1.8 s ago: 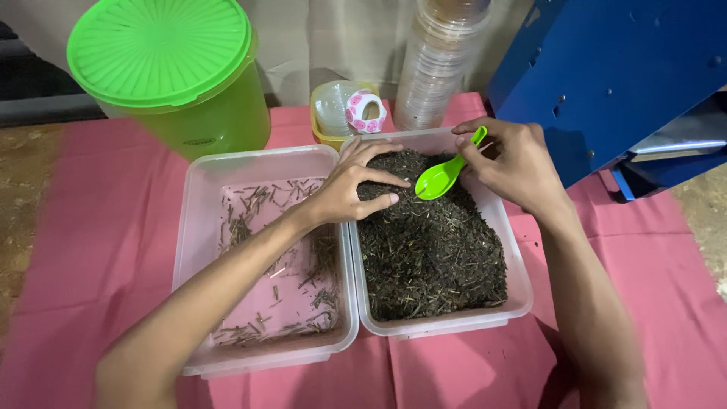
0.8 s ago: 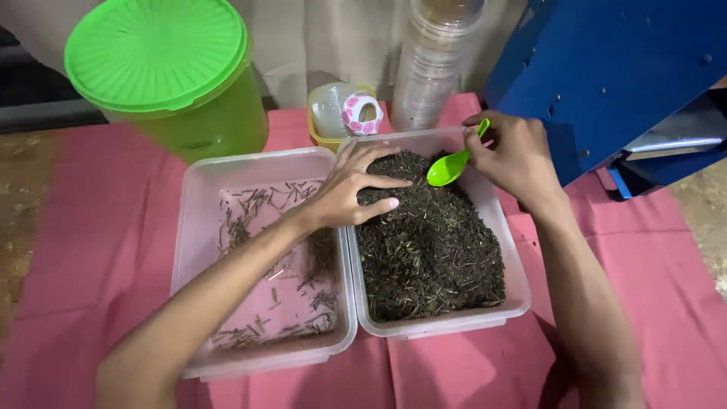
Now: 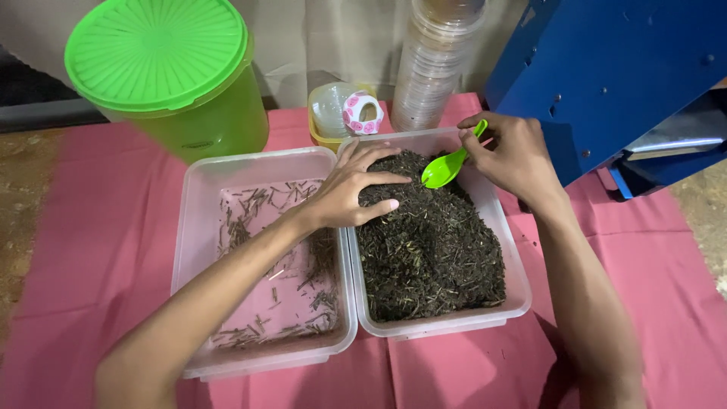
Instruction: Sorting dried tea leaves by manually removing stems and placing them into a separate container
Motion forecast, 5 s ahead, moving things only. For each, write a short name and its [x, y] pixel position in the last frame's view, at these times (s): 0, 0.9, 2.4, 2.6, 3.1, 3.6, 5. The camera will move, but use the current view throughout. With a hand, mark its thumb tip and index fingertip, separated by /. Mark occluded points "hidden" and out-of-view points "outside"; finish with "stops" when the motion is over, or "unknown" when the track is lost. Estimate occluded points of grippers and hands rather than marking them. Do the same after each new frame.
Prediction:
green plastic spoon: [448, 166] [447, 170] [437, 181] stops
left hand: [397, 208]/[409, 185] [398, 208]/[407, 187] [396, 207]/[401, 208] [395, 204]/[404, 200] [395, 205]/[401, 199] [393, 206]/[399, 204] [388, 205]/[401, 205]
right hand: [471, 137]/[457, 127] [468, 139]/[458, 130] [456, 150]/[442, 141] [458, 147]/[448, 137] [457, 148]/[445, 140] [455, 146]/[445, 139] [460, 137]/[449, 129]

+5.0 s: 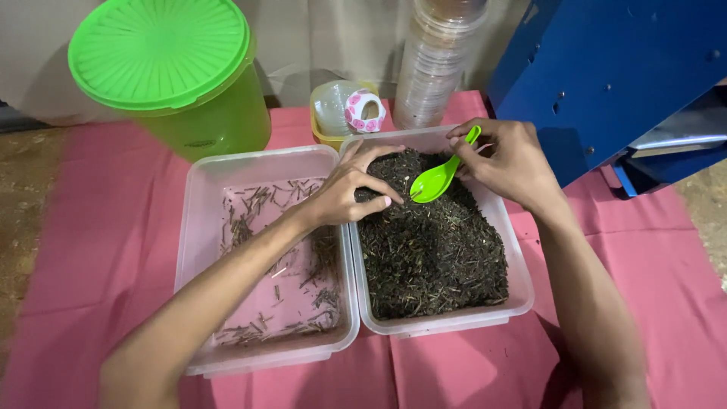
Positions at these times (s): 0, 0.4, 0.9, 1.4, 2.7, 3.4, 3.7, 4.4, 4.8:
green plastic spoon: [438, 177] [437, 177] [436, 177] [439, 172] [452, 173] [357, 206] [298, 227] [415, 148] [418, 156]
left hand: [390, 203]/[403, 203] [391, 205]/[405, 202] [388, 210]/[412, 197] [387, 201]/[405, 188] [396, 198]/[412, 182] [364, 150]/[374, 153] [368, 168]/[372, 167] [384, 171]/[391, 162] [390, 182]/[399, 167]
right hand: [462, 135]/[450, 126] [458, 138]/[449, 130] [458, 137]/[448, 131] [465, 135]/[453, 130] [466, 143]/[455, 134] [370, 176]/[366, 169] [314, 221]/[298, 216] [431, 131]/[428, 130] [420, 152]/[421, 153]

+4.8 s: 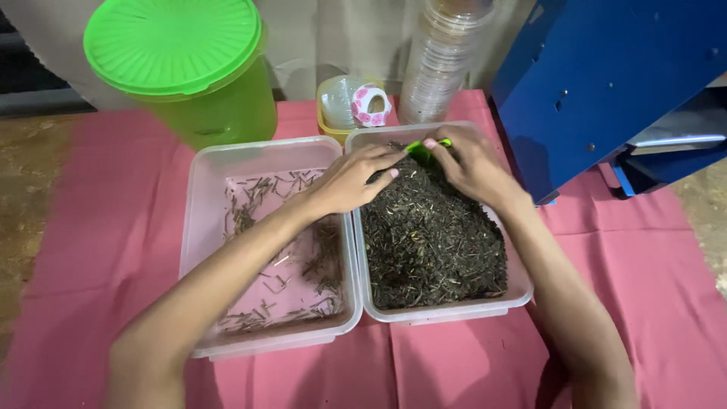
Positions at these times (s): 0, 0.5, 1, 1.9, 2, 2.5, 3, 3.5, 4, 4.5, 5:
green plastic spoon: [423, 149] [443, 143] [445, 155] [432, 180] [433, 184] [449, 157] [437, 154] [445, 178] [427, 255] [392, 267] [435, 185]
pile of dried tea leaves: [429, 234] [430, 232] [430, 233] [432, 235] [432, 235] [430, 233] [429, 233] [429, 232] [425, 223] [416, 221] [430, 231]
left hand: [395, 174]/[404, 160] [392, 174]/[400, 167] [389, 172]/[404, 157] [394, 177]/[403, 159] [393, 179]/[400, 162] [384, 166]/[394, 160] [376, 166]/[388, 158] [377, 167]/[389, 160] [380, 167]/[390, 159] stops
right hand: [426, 144]/[427, 145] [442, 143]/[449, 142] [440, 143]/[443, 144] [418, 192]/[435, 205] [420, 189]/[434, 202] [445, 144]/[438, 149] [459, 135]/[448, 128] [466, 178]/[446, 173] [440, 256]/[425, 257] [399, 265]/[392, 262] [444, 189]/[436, 180]

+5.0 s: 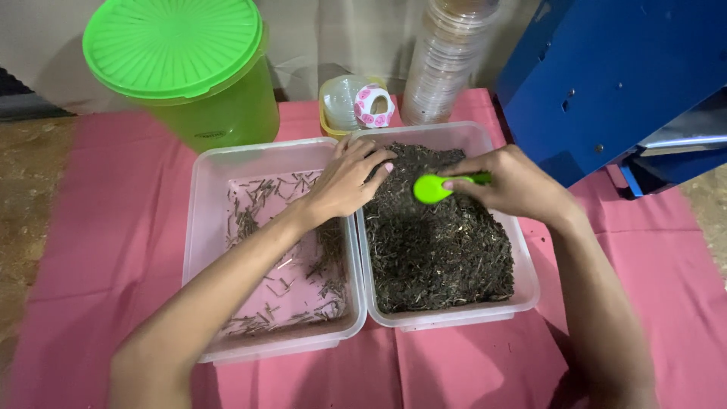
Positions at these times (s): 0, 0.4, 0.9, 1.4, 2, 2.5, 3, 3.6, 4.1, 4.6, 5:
green plastic spoon: [440, 186] [459, 239] [448, 277] [432, 202] [422, 238] [397, 214] [434, 172] [471, 152] [477, 151] [488, 145] [493, 149]
left hand: [389, 167]/[392, 161] [389, 169]/[395, 156] [389, 166]/[394, 159] [389, 168]/[395, 161] [386, 167]/[393, 159] [387, 166]/[393, 160] [386, 166]/[394, 156] [395, 175]/[403, 154] [397, 201]/[412, 190] [396, 201]/[408, 192] [397, 193]/[403, 187]
right hand: [449, 190]/[441, 181] [479, 245]/[460, 232] [456, 287]/[449, 273] [440, 208]/[434, 194] [441, 240]/[422, 233] [413, 216]/[404, 212] [449, 177]/[444, 165] [487, 166]/[481, 146] [492, 149]/[493, 143] [499, 126]/[503, 128] [502, 120]/[516, 138]

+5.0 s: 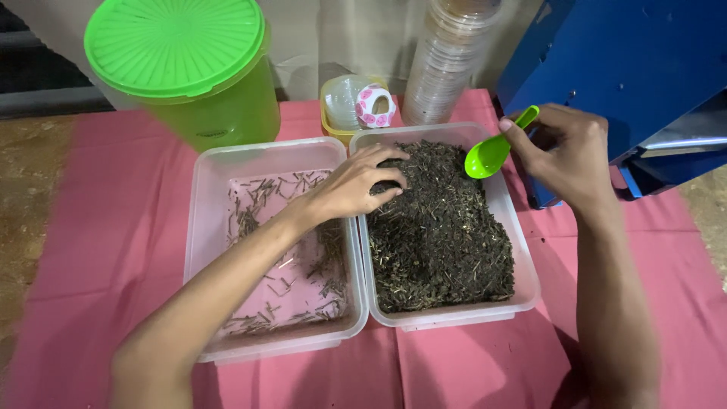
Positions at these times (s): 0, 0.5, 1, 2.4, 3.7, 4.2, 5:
green plastic spoon: [495, 149] [475, 138] [461, 159] [452, 140] [477, 214] [465, 178] [478, 201]
left hand: [398, 193]/[405, 187] [401, 181]/[400, 181] [399, 180]/[392, 182] [386, 168]/[386, 173] [394, 175]/[384, 178] [393, 174]/[385, 176] [396, 178]/[382, 184]
right hand: [504, 121]/[518, 139] [486, 139]/[482, 132] [458, 170]/[464, 173] [455, 152]/[449, 145] [464, 200]/[489, 208] [457, 155]/[463, 173] [471, 182]/[480, 191]

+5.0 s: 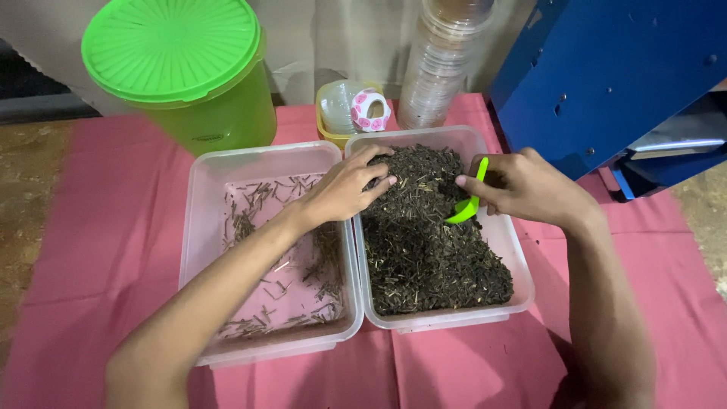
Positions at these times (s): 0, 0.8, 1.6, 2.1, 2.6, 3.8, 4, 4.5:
green plastic spoon: [471, 203] [451, 264] [430, 192] [463, 141] [466, 146] [462, 151] [466, 156] [460, 179]
left hand: [391, 181]/[377, 187] [383, 170]/[389, 154] [374, 169]/[407, 144] [405, 170]/[419, 154] [401, 169]/[409, 157] [403, 178]/[409, 163] stops
right hand: [464, 185]/[473, 194] [459, 257]/[446, 257] [452, 190]/[448, 183] [479, 148]/[472, 146] [462, 159]/[459, 157] [482, 157]/[473, 158] [492, 158]/[481, 157] [476, 167]/[464, 170]

